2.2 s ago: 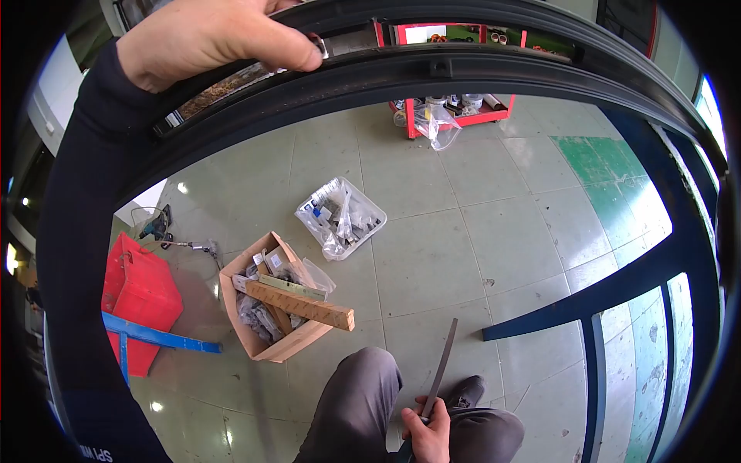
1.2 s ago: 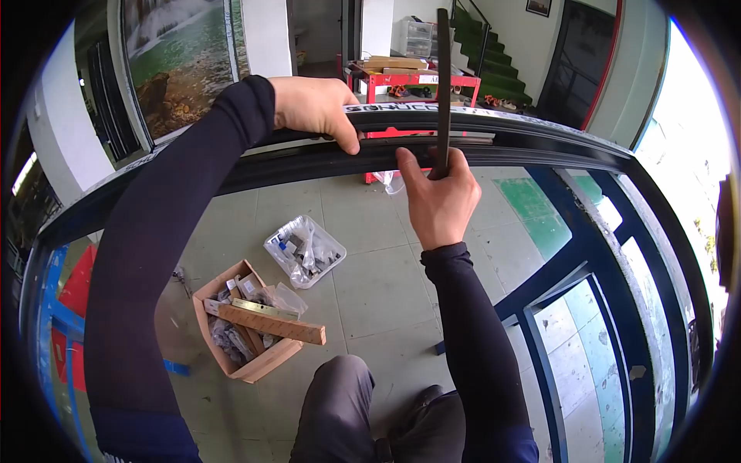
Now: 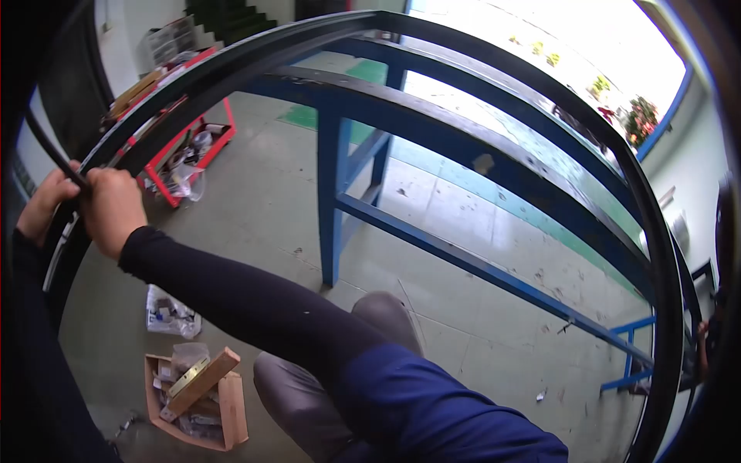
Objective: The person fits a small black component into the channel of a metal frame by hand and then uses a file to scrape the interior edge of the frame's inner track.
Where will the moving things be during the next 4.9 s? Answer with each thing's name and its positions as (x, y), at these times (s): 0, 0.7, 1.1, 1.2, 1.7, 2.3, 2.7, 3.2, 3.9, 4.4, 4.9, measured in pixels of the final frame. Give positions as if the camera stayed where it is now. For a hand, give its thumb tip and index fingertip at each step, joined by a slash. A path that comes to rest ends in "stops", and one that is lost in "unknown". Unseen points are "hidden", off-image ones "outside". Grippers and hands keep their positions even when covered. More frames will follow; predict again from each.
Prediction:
flat metal file with teal handle: (65, 169) (102, 156) (323, 279) (340, 292) (353, 314) (250, 266) (159, 243) (124, 225) (103, 189) (97, 196) (112, 206)
black metal frame with white printed tape: (122, 125) (94, 161) (100, 158) (100, 160) (94, 165) (106, 152) (102, 155) (102, 159) (102, 157) (97, 161) (97, 165)
left hand: (74, 183)/(87, 175) (81, 162)/(87, 186) (80, 164)/(91, 167) (81, 167)/(90, 173) (78, 164)/(89, 165) (85, 166)/(91, 174) stops
right hand: (89, 195)/(93, 192) (90, 205)/(95, 200) (328, 301)/(333, 298) (344, 314)/(348, 312) (355, 332)/(358, 329) (292, 316)/(275, 285) (181, 279)/(172, 236) (142, 256)/(143, 217) (127, 238)/(117, 216) (119, 235)/(111, 222) (120, 239)/(108, 227)

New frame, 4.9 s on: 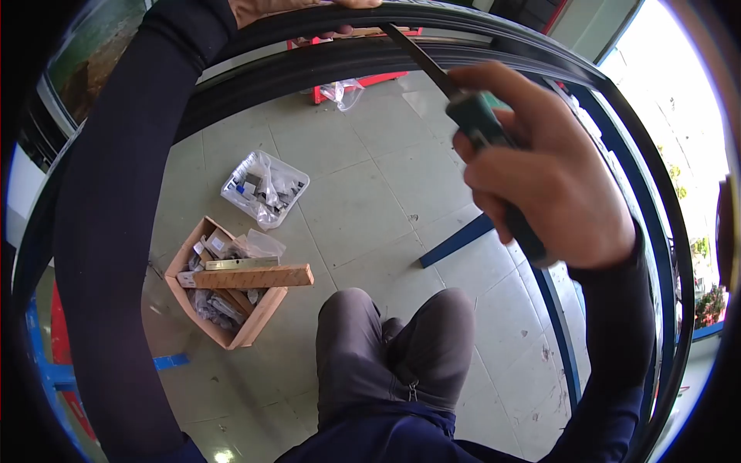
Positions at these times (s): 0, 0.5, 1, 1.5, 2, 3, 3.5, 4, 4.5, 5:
flat metal file with teal handle: (447, 88) (412, 46) (431, 63) (429, 62) (430, 55) (422, 53) (422, 56) (434, 58) (526, 232) (416, 162)
black metal frame with white printed tape: (388, 14) (391, 9) (387, 11) (393, 10) (398, 10) (394, 10) (388, 11) (403, 9) (410, 17) (388, 13)
left hand: (376, 2)/(362, 20) (379, 1)/(358, 18) (370, 4)/(353, 20) (377, 3)/(360, 19) (377, 3)/(359, 18) (375, 3)/(355, 13) (379, 2)/(358, 12) (374, 1)/(357, 13) outside/(360, 18) outside/(324, 30)
right hand: (425, 131)/(406, 99) (437, 134)/(405, 85) (440, 123)/(441, 122) (433, 126)/(414, 89) (446, 134)/(435, 124) (439, 126)/(422, 83) (443, 130)/(444, 130) (462, 151)/(436, 98) (528, 321)/(516, 277) (498, 233)/(447, 246)

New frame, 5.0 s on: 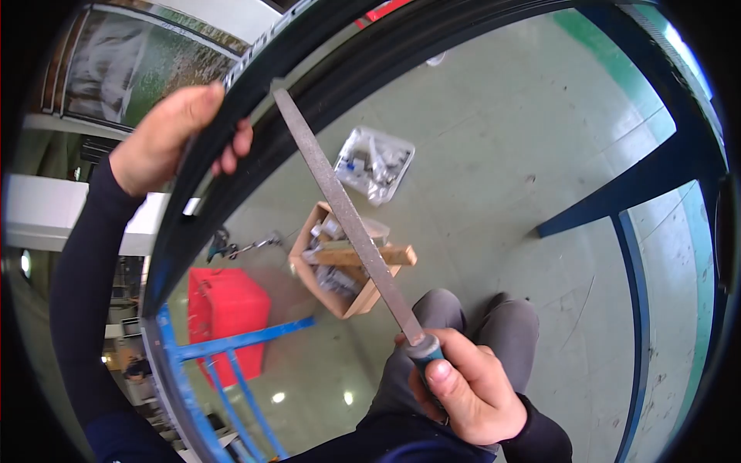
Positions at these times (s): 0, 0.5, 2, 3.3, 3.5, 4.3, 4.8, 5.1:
flat metal file with teal handle: (368, 252) (295, 163) (286, 124) (511, 359) (537, 371) (468, 347) (432, 332) (465, 361)
black metal frame with white printed tape: (257, 76) (266, 85) (263, 98) (284, 109) stops
left hand: (212, 79)/(238, 122) (226, 81)/(264, 117) (228, 90)/(259, 127) unknown
right hand: (437, 364)/(403, 344) (298, 297)/(327, 250) (295, 270)/(318, 225) outside outside unknown

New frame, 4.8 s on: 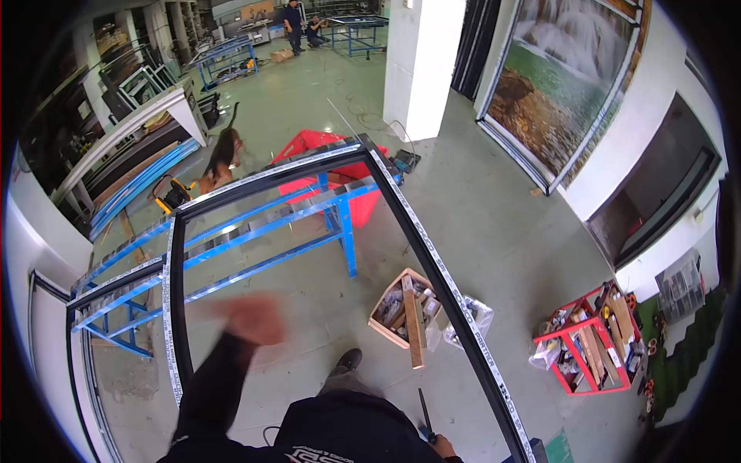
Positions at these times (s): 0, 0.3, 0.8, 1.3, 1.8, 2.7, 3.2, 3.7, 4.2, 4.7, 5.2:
flat metal file with teal handle: (426, 417) (438, 426) (458, 457) outside outside outside stops
left hand: (300, 377)/(325, 365) (403, 399)/(432, 374) (452, 435)/(496, 428) (435, 455)/(447, 445) (388, 405)/(396, 400) (449, 452)/(489, 457) (439, 456)/(473, 461) (436, 454)/outside (445, 460)/outside outside (382, 418)/(419, 420)
right hand: (420, 441)/(431, 437) (419, 451)/(428, 452) outside outside outside (474, 461)/(485, 451) outside/(477, 455) outside/(474, 454) outside outside outside

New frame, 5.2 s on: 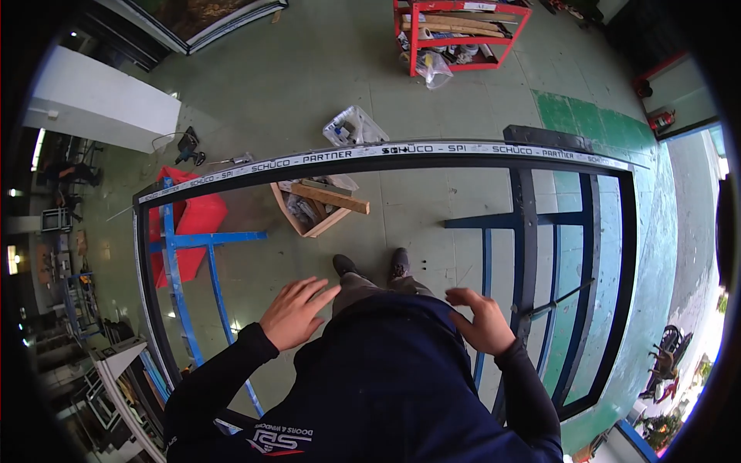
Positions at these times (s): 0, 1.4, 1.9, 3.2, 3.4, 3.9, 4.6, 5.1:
flat metal file with teal handle: (558, 301) hidden (566, 296) (567, 299) (570, 303) (445, 312) (392, 316) (405, 293)

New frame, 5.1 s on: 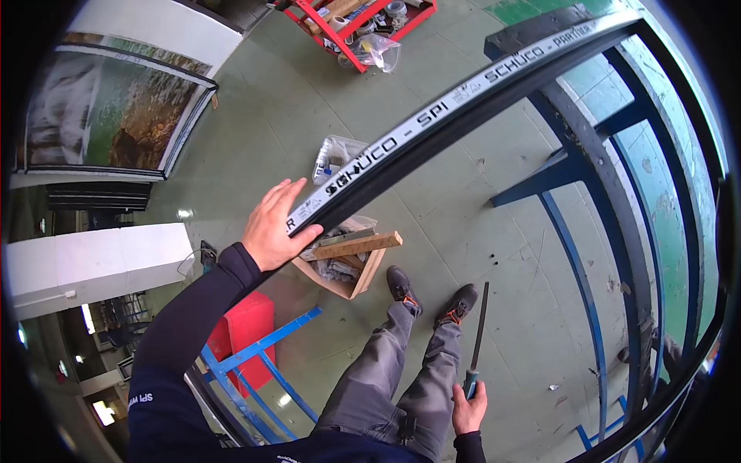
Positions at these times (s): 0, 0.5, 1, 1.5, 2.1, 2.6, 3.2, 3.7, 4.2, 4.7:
flat metal file with teal handle: (477, 345) (400, 293) (396, 275) (413, 249) (420, 219) (425, 203) (407, 194) (412, 196) (412, 211) (410, 191)
black metal frame with white printed tape: (345, 183) (351, 180) (341, 181) (351, 180) (361, 180) (357, 179) (356, 180) (355, 178) (357, 177) (362, 178)
left hand: (315, 229)/(301, 180) (314, 216)/(314, 193) (305, 209)/(308, 188) (326, 188)/(326, 191) (332, 194)/(329, 190) (327, 194)/(325, 190) (328, 194)/(319, 186) (326, 193)/(319, 189) (324, 196)/(319, 187) (327, 197)/(326, 189)
right hand: (458, 387)/(466, 387) (418, 364)/(421, 335) (416, 341)/(424, 304) (425, 297)/(426, 262) (429, 253)/(419, 239) (430, 238)/(420, 233) (415, 238)/(409, 222) (419, 237)/(414, 219) (422, 243)/(416, 231) (418, 234)/(411, 227)

